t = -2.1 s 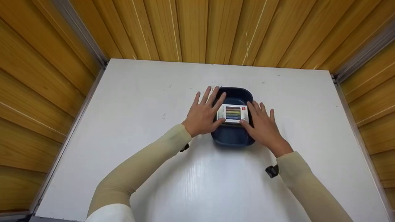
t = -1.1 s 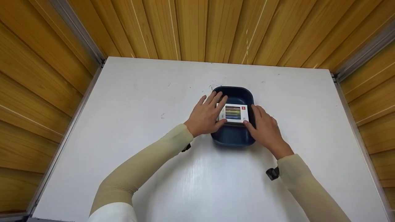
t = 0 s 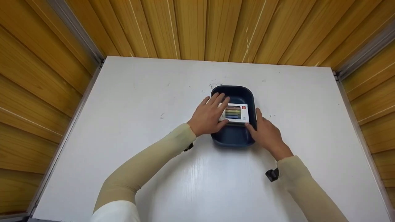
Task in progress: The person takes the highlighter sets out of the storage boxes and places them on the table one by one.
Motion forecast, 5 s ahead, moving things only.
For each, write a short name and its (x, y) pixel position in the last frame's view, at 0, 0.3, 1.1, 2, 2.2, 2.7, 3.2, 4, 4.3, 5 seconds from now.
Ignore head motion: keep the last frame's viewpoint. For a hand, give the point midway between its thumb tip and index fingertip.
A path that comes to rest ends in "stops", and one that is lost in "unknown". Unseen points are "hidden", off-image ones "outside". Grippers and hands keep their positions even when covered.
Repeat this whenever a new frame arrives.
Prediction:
right hand: (256, 118) (256, 119) (257, 123) (256, 133) stops

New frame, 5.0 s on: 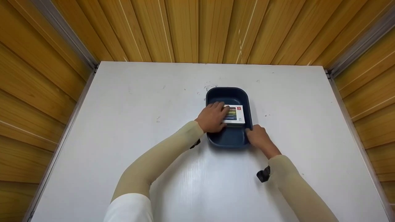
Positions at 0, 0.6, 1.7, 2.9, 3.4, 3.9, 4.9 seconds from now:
white highlighter box: (228, 114) (228, 113) (225, 111) (218, 108) (214, 108) (212, 107) (202, 106)
left hand: (231, 118) (230, 118) (227, 115) (220, 112) (218, 112) (215, 111) (206, 108)

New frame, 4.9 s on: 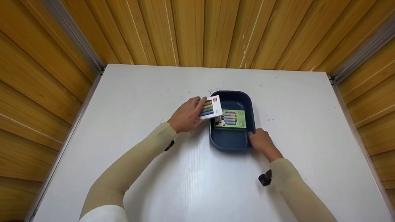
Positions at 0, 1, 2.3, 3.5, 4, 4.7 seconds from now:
white highlighter box: (206, 109) (199, 111) (193, 114) stops
left hand: (210, 110) (204, 112) (197, 116) (198, 118) stops

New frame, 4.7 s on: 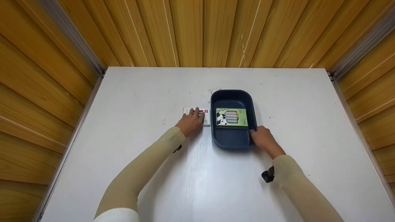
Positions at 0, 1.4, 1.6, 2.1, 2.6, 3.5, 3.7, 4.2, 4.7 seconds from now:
white highlighter box: (196, 116) (196, 111) (197, 111) (197, 107) (195, 104) stops
left hand: (202, 117) (203, 114) (202, 115) (203, 111) (202, 108) (202, 104) stops

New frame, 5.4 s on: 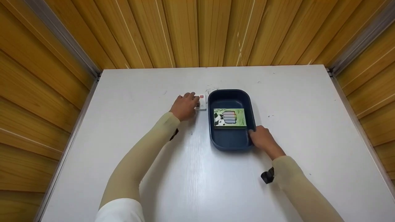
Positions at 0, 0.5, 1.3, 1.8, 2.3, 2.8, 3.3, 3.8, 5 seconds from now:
left hand: (199, 107) (202, 105) (207, 106) (213, 106) (217, 108) (220, 109) (223, 111) (227, 114) (232, 121)

